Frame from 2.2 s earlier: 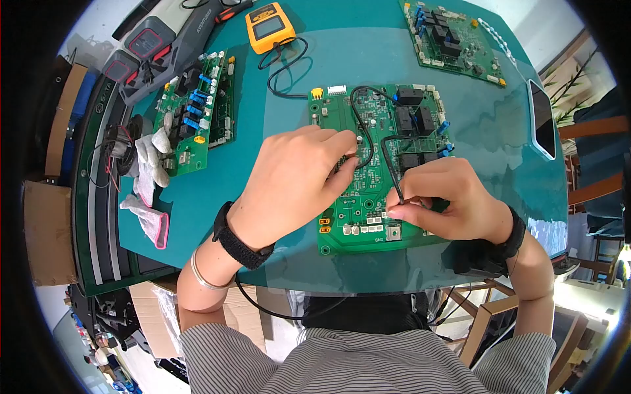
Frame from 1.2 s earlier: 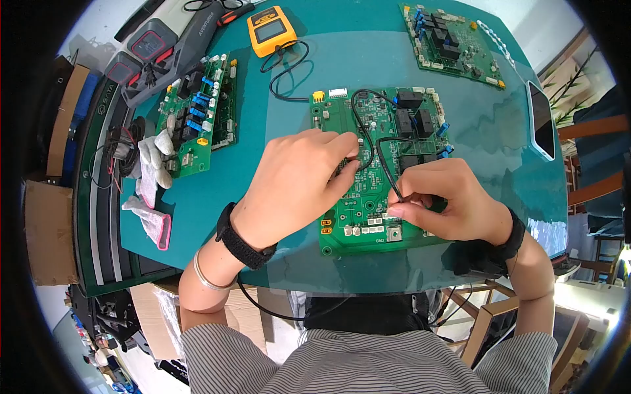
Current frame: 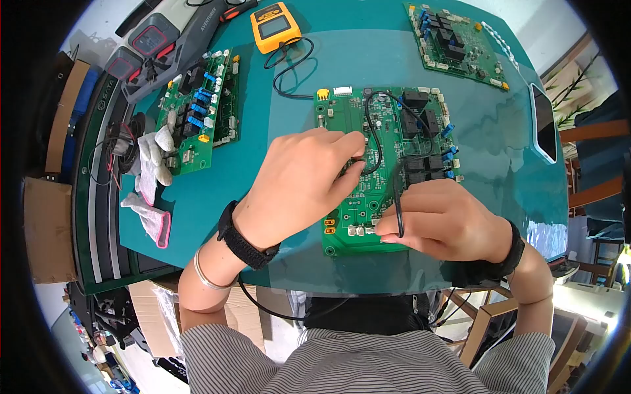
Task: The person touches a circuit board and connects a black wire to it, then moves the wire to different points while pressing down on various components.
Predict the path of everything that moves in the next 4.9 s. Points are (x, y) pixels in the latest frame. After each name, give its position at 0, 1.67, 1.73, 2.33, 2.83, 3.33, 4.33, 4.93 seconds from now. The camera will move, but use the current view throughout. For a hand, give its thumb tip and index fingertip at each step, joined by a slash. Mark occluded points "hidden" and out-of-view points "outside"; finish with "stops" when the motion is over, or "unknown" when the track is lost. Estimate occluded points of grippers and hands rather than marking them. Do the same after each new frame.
black test lead wire: (396, 187) (402, 181) (390, 182) (399, 193) (397, 189) (399, 189) (409, 185) (402, 188)
right hand: (390, 243)/(394, 230) (392, 230)/(393, 215) (391, 229)/(392, 215) (389, 240)/(390, 226) (387, 239)/(388, 224) (387, 240)/(391, 225) (390, 235)/(397, 221) (388, 237)/(389, 222)

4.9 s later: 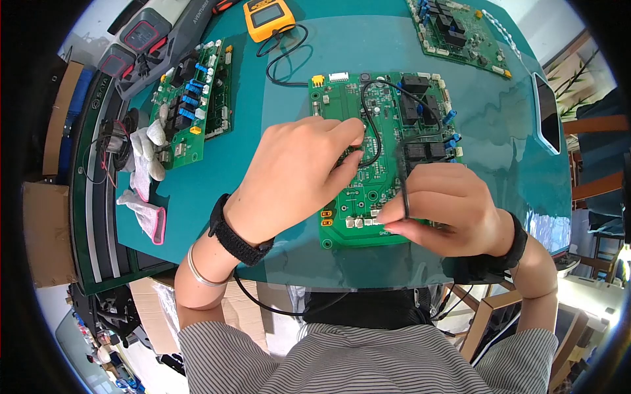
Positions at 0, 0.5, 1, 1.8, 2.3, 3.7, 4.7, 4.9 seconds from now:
black test lead wire: (402, 177) (410, 181) (413, 180) (418, 179) (416, 180) (359, 163) (352, 174) (349, 174)
black test lead wire: (378, 137) (378, 137) (378, 137) (379, 138) (379, 139) (364, 115) (368, 133) (367, 133)
left hand: (352, 155)/(352, 141) (353, 154)/(351, 143) (353, 154)/(351, 143) (353, 155)/(352, 142) (354, 155)/(353, 142) (345, 162)/(336, 143) stops
right hand: (388, 229)/(390, 213) (384, 235)/(385, 219) (388, 227)/(380, 217) (384, 229)/(370, 218) (384, 227)/(370, 216) (329, 229)/(324, 220) (330, 243)/(323, 233) (329, 242)/(324, 233)

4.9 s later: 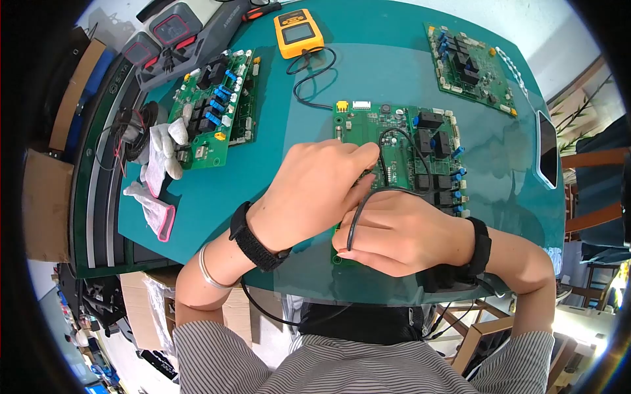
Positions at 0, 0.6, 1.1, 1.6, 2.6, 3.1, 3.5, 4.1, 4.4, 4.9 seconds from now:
black test lead wire: (368, 197) (386, 165) (448, 161) (422, 181) (447, 162) (402, 179) (452, 131) (457, 128) (470, 136) (473, 149)
black test lead wire: (383, 161) (376, 137) (388, 168) (390, 171) (387, 182) (387, 182) (387, 182) (387, 182) (387, 182) (403, 117)
left hand: (365, 179)/(360, 166) (365, 181)/(364, 166) (368, 178)/(370, 169) (367, 178)/(370, 167) (444, 247)/(464, 241) (525, 297)/(557, 278) (524, 270)/(548, 254) (515, 276)/(546, 265) (459, 216)/(481, 198) (403, 172)/(432, 137)
right hand: (343, 257)/(340, 248) (379, 227)/(386, 215) (482, 167)/(485, 158) (466, 190)/(469, 182) (477, 177)/(483, 168) (456, 185)/(454, 180) (460, 159)/(459, 156) (471, 152)/(476, 149) (484, 150)/(493, 154) (483, 166)/(489, 165)

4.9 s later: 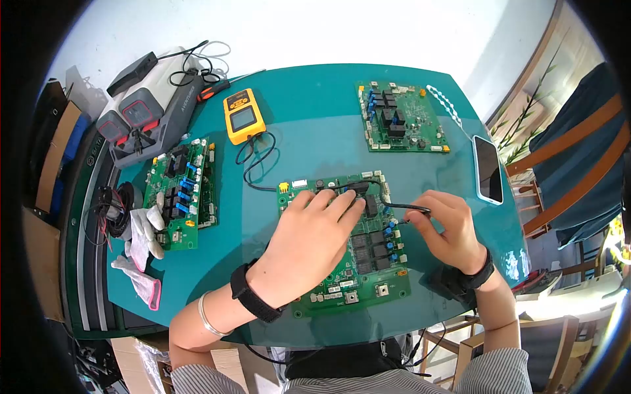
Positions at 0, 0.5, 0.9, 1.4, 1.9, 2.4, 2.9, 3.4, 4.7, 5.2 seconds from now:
black test lead wire: (394, 205) (388, 208) (397, 196) (363, 177) (357, 190) (359, 192) (358, 190) (363, 180) (367, 190) (365, 190)
black test lead wire: (335, 187) (332, 185) (326, 245) (277, 252) (279, 254) (266, 262) (262, 258) (266, 245) (264, 245) (267, 239)
left hand: (338, 237)/(357, 203) (319, 226)/(354, 201) (310, 227)/(324, 212) (277, 201)/(267, 184) (288, 199)/(277, 183) (280, 215)/(283, 182) (265, 228)/(283, 190) (280, 218)/(296, 184) (290, 226)/(298, 209) (290, 214)/(302, 199)
right hand: (406, 217)/(411, 215) (397, 228)/(401, 223) (454, 203)/(439, 200) (430, 205)/(422, 208) (417, 214)/(414, 213) (415, 214)/(412, 214) (412, 216)/(411, 216) (413, 215)/(412, 215) (413, 218)/(411, 217) (415, 220)/(414, 219)

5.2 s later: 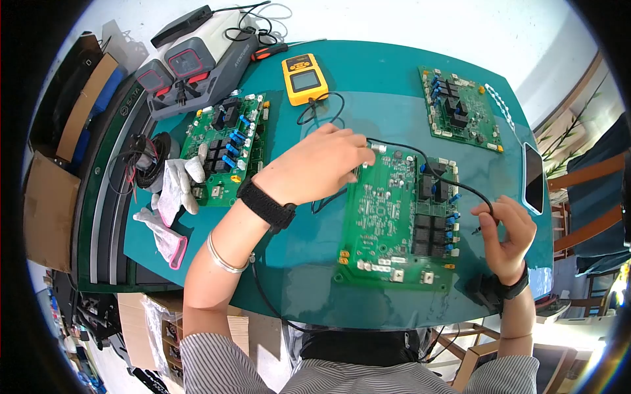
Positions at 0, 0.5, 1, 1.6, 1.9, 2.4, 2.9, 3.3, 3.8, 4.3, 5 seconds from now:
green circuit board with black relays: (400, 218) (375, 202) (375, 205) (383, 224) (390, 225) (405, 225) (402, 230) (402, 229) (398, 228) (424, 198) (438, 207)
black test lead wire: (433, 171) (423, 172) (414, 183) (388, 219) (386, 216) (397, 209) (409, 220) (427, 180) (423, 185) (425, 182) (424, 199)
black test lead wire: (318, 208) (311, 197) (301, 207) (301, 229) (302, 240) (336, 237) (326, 282) (314, 259) stops
left hand: (347, 184)/(363, 170) (332, 154)/(350, 141) (321, 164)/(336, 152) (344, 185)/(337, 177) (338, 189)/(325, 187) (352, 204)/(350, 201) (370, 228)/(370, 222) (373, 179)/(397, 148) (373, 181)/(386, 162) (382, 175)/(378, 149) (393, 196)/(389, 172)
right hand: (476, 211)/(476, 209) (469, 214)/(469, 213) (466, 225)/(470, 226) (427, 280)/(426, 271) (432, 268)/(436, 262) (440, 248)/(450, 245) (451, 250)/(453, 237) (468, 251)/(470, 237) (466, 249)/(468, 237) (470, 240)/(473, 232) (435, 267)/(435, 257)

